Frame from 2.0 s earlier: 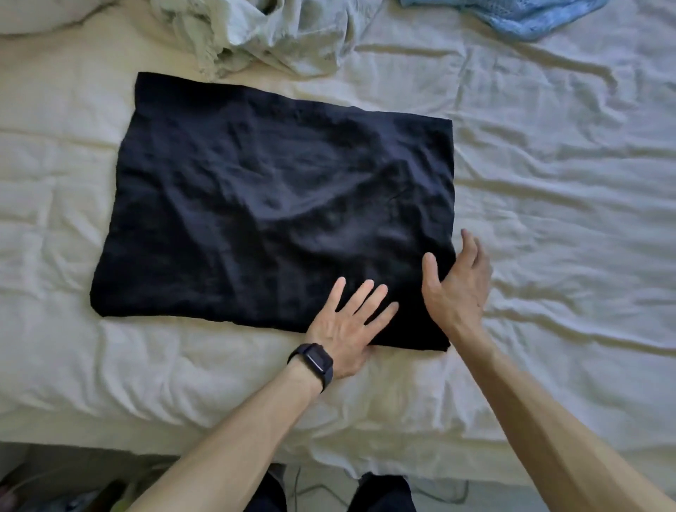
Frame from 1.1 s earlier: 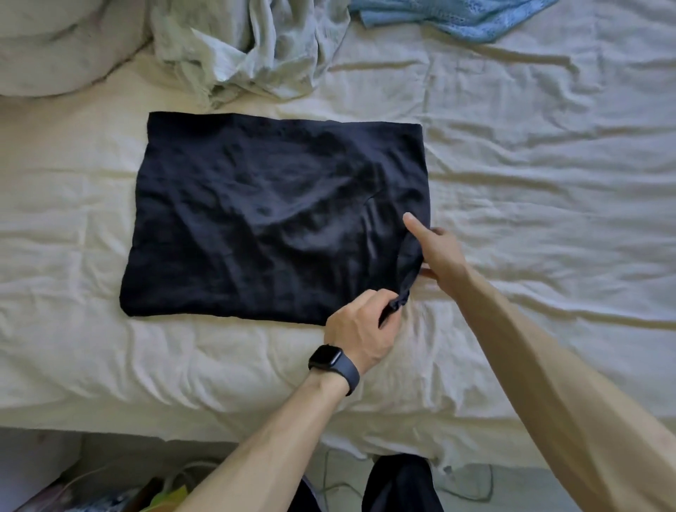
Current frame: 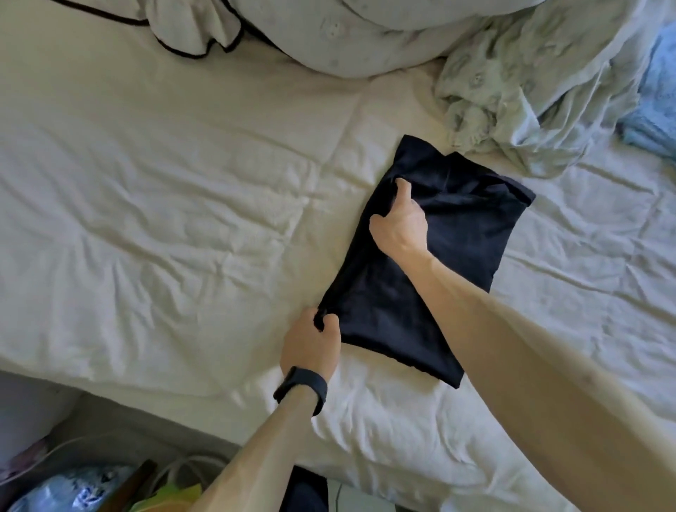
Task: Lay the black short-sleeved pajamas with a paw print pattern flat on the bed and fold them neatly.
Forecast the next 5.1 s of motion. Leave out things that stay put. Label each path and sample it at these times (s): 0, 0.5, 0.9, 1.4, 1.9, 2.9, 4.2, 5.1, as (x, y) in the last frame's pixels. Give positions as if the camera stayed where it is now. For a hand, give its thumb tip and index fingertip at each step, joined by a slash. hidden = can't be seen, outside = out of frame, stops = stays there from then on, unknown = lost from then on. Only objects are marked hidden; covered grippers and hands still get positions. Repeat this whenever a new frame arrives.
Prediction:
black satin pajamas: (433, 248) (425, 251) (420, 261) (429, 255) (429, 262) (409, 458) (414, 365) (408, 359)
left hand: (324, 316)/(326, 327) (382, 249)/(367, 219) (411, 157)/(397, 162) (399, 320)/(421, 285) (347, 321)/(324, 315) outside (374, 284)/(350, 305) (372, 313)/(361, 275)
right hand: (382, 219)/(400, 181) (422, 247)/(445, 228) (425, 294)/(449, 270) (438, 336)/(461, 312) (453, 361)/(449, 362) outside (497, 340)/(483, 355) (471, 368)/(496, 348)

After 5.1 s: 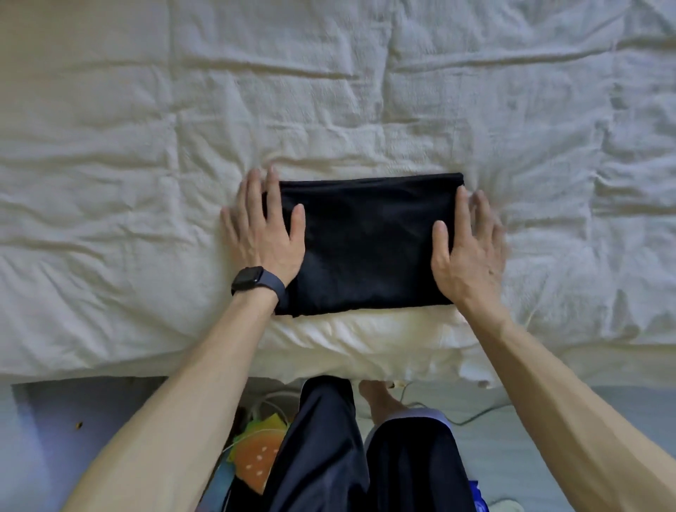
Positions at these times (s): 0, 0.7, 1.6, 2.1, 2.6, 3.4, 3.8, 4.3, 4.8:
black satin pajamas: (368, 243) (372, 242) outside outside hidden hidden hidden outside outside
left hand: (300, 209)/(270, 172) (305, 243)/(294, 230) outside outside unknown
right hand: (438, 224)/(464, 189) (441, 239)/(447, 212) outside outside unknown

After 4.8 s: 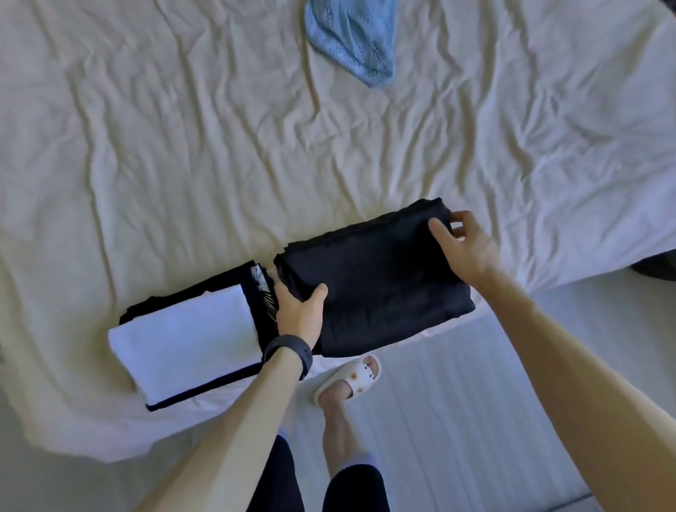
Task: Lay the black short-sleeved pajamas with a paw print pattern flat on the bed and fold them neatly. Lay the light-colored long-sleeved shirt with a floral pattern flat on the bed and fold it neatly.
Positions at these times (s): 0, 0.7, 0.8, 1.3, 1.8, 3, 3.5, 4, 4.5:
black satin pajamas: (375, 280) (374, 263) (374, 263) (374, 263) (392, 276) (380, 284) stops
left hand: (323, 284)/(282, 270) (386, 314)/(376, 262) (385, 303)/(373, 254) (364, 275)/(356, 239) (336, 231)/(325, 234) (383, 268)/(408, 235) (218, 328)/(259, 261) unknown
right hand: (432, 223)/(441, 220) (393, 253)/(405, 219) (389, 245)/(402, 210) (391, 242)/(401, 212) (457, 301)/(459, 303) (404, 305)/(440, 284) outside unknown

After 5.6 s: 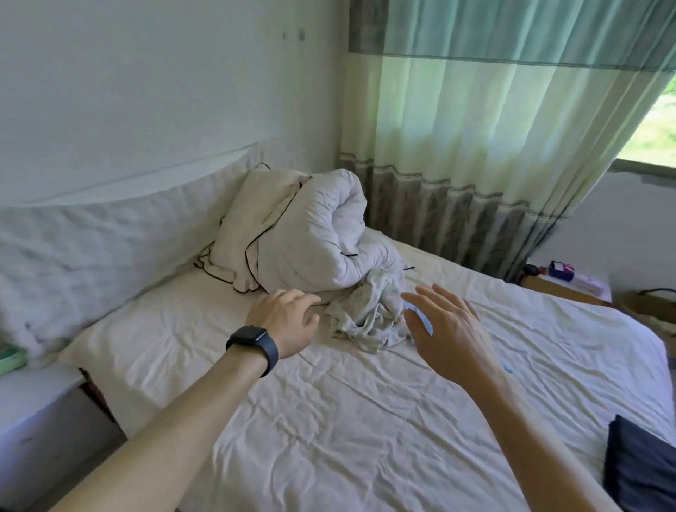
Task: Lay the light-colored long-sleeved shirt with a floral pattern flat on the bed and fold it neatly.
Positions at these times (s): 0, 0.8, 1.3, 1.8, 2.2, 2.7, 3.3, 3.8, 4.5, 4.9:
light floral long-sleeved shirt: (372, 309) (372, 309) (366, 321) (336, 373) (337, 382) (334, 364) (291, 327) (312, 319) (314, 359) (309, 378)
left hand: (316, 312)/(318, 295) (293, 362)/(295, 347) (294, 366)/(292, 349) (291, 399)/(297, 379) (299, 410)/(304, 409) (321, 332)/(320, 336) (284, 263)/(304, 225) (323, 199)/(299, 219) (254, 283)/(253, 289) (266, 304)/(263, 319)
right hand: (412, 314)/(406, 300) (332, 357)/(344, 345) (338, 360)/(337, 357) (310, 491)/(307, 482) (315, 482)/(338, 478) (315, 379)/(329, 385) (293, 240)/(286, 234) (310, 323)/(325, 358) (369, 366)/(366, 352) (377, 351)/(365, 345)

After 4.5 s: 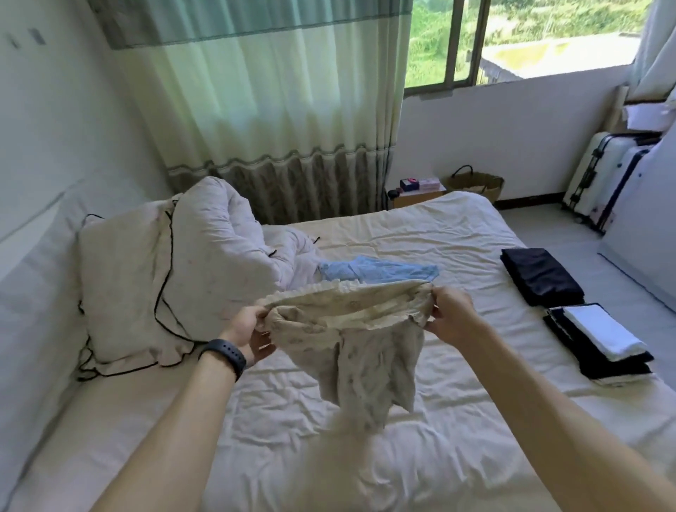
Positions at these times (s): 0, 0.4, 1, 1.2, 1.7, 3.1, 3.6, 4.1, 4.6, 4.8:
light floral long-sleeved shirt: (354, 343) (352, 364) (323, 343) (310, 352) (278, 391) outside outside (329, 423) (344, 414) (347, 400)
left hand: (268, 314)/(280, 317) (298, 323)/(299, 341) (261, 267)/(267, 280) (274, 271)/(262, 294) (226, 352)/(230, 348) outside outside (236, 346)/(243, 347) (283, 350)/(282, 355) (283, 339)/(282, 344)
right hand: (427, 302)/(419, 292) (422, 287)/(413, 288) (396, 254)/(400, 271) (391, 257)/(398, 273) (358, 306)/(399, 341) (470, 446)/(485, 452) (504, 491)/(517, 482) (396, 321)/(400, 317) (387, 333)/(387, 338) (384, 321)/(387, 326)

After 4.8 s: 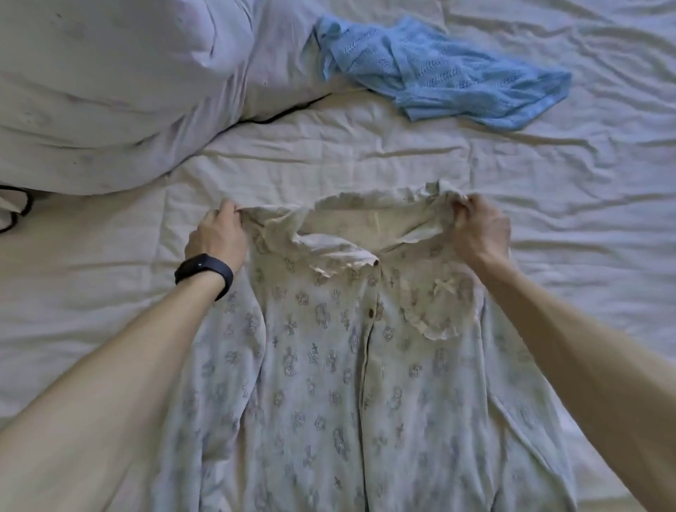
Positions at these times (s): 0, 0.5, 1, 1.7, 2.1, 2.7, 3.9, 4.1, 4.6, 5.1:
light floral long-sleeved shirt: (364, 364) (360, 347) (360, 347) (375, 390) (371, 377) (370, 382) (399, 384) (374, 368) (448, 286) (476, 283)
left hand: (231, 213)/(231, 220) (284, 260)/(277, 225) outside/(299, 474) outside outside/(363, 495) outside (421, 417)/(436, 385) (457, 380)/(449, 368) (540, 272)/(540, 245) (579, 259)/(579, 231)
right hand: (464, 204)/(462, 211) (419, 261)/(436, 224) outside/(468, 477) outside outside/(417, 505) outside outside outside outside outside

